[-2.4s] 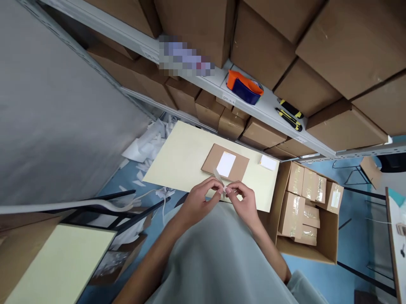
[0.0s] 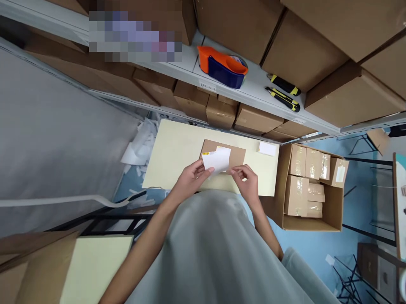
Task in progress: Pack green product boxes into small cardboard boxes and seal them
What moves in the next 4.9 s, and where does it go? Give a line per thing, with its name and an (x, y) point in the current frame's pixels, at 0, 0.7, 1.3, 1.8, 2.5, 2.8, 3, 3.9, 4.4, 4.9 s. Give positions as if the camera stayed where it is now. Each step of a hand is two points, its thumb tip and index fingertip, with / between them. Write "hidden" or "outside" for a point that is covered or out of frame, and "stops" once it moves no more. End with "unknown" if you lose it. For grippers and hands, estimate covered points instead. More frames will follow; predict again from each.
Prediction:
white shipping label: (216, 161) (223, 169) (223, 170) (225, 168) (222, 159) stops
left hand: (216, 169)/(215, 163) (214, 171)/(212, 170) (210, 174)/(209, 172) (213, 175)/(210, 173) (214, 160)/(213, 162) (213, 159)/(214, 162) (213, 159)/(214, 161) (216, 159)/(215, 154) (218, 166)/(221, 152) (215, 168)/(217, 154)
right hand: (231, 170)/(230, 172) (232, 179)/(231, 184) (234, 176)/(235, 180) (233, 175)/(235, 179) (229, 163)/(228, 166) (229, 163)/(227, 166) (229, 163)/(228, 165) (229, 162)/(230, 159) (222, 163)/(226, 151) (222, 167)/(226, 156)

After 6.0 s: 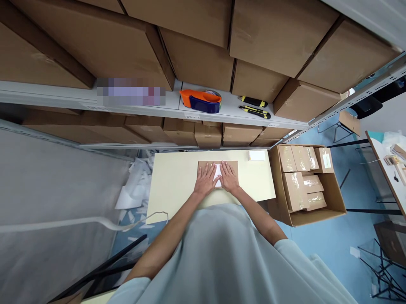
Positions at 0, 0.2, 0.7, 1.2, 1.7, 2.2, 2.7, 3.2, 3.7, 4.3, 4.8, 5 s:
small brown cardboard box: (218, 174) (218, 174) (218, 174) (218, 174) (218, 174) (218, 174) (218, 174) (218, 174) (215, 179) (213, 180) stops
white shipping label: (218, 175) (218, 175) (218, 175) (218, 175) (218, 175) (218, 175) (218, 175) (218, 175) (215, 166) hidden hidden hidden
left hand: (218, 177)/(217, 165) (216, 181)/(214, 168) (215, 181)/(214, 168) (215, 182)/(214, 169) (215, 179)/(215, 168) (215, 181)/(215, 169) (217, 190)/(216, 176) (205, 191)/(195, 180) (196, 185)/(194, 179) (200, 178)/(192, 177) stops
right hand: (219, 175)/(220, 165) (220, 179)/(221, 168) (219, 180)/(219, 169) (219, 180)/(220, 169) (217, 177)/(219, 165) (219, 181)/(219, 170) (220, 187)/(218, 175) (234, 185)/(243, 173) (234, 178)/(238, 167) (227, 177)/(232, 172) stops

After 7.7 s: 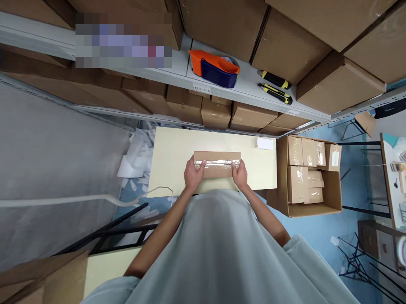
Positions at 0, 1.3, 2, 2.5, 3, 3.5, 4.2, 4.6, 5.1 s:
orange and blue tape dispenser: (214, 68) (214, 68) (214, 68) (214, 68) (214, 68) (216, 69) (212, 129) (220, 160) (224, 171)
left hand: (203, 160)/(196, 155) (204, 160)/(197, 154) (204, 160)/(197, 154) (204, 160)/(198, 154) (202, 157)/(195, 152) (199, 80)/(195, 62) (211, 147)/(210, 143) (214, 179)/(214, 171) (190, 187)/(197, 177)

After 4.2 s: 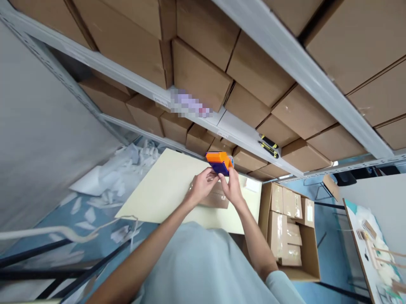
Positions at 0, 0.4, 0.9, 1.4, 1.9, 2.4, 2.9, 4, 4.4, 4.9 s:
orange and blue tape dispenser: (219, 163) (218, 190) (221, 200) (222, 202) (211, 214) (240, 220) (248, 204) (238, 206) (237, 205) (229, 212)
left hand: (222, 175)/(219, 173) (216, 201)/(214, 197) (205, 198)/(213, 192) (210, 197)/(214, 199) (210, 202)/(205, 205) (213, 193)/(207, 196) (213, 191)/(212, 193) (230, 211)/(228, 192) (216, 208)/(222, 184) (212, 211)/(220, 199)
right hand: (221, 173)/(222, 170) (216, 200)/(217, 196) (223, 211)/(222, 203) (224, 212)/(224, 208) (208, 225)/(218, 221) (242, 222)/(245, 223) (250, 205)/(256, 209) (242, 205)/(248, 209) (241, 207)/(246, 209) (232, 215)/(236, 212)

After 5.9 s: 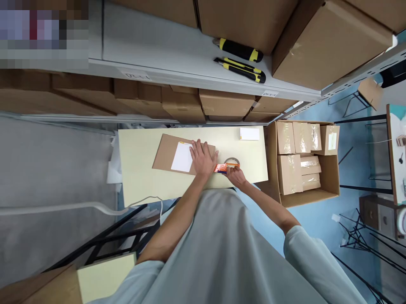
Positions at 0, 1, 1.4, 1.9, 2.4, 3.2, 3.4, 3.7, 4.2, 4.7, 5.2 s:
small brown cardboard box: (185, 155) (195, 158) (185, 161) (179, 168) (180, 170) (171, 167) (171, 168) (175, 166) (186, 166) (181, 164) (186, 165)
white shipping label: (183, 157) (194, 159) (181, 161) (174, 166) (176, 167) (173, 168) (174, 169) (178, 167) (188, 167) (184, 166) (190, 167)
orange and blue tape dispenser: (227, 166) (238, 155) (219, 165) (215, 178) (242, 159) (216, 173) (213, 179) (238, 172) (226, 154) (226, 154) (228, 139)
left hand: (217, 151)/(207, 141) (219, 173)/(222, 165) (201, 150)/(194, 138) (204, 157)/(202, 148) (208, 162)/(208, 152) (206, 162)/(202, 151) (205, 168)/(205, 156) (205, 171)/(210, 159) (208, 180)/(219, 169) (208, 174)/(218, 162) (210, 181)/(222, 172)
right hand: (222, 174)/(228, 171) (238, 161)/(241, 157) (219, 172)/(221, 166) (218, 181)/(218, 179) (243, 163)/(245, 159) (214, 181)/(217, 176) (217, 183)/(216, 180) (239, 176)/(240, 172) (224, 160)/(230, 155) (221, 158)/(228, 156) (220, 146)/(230, 147)

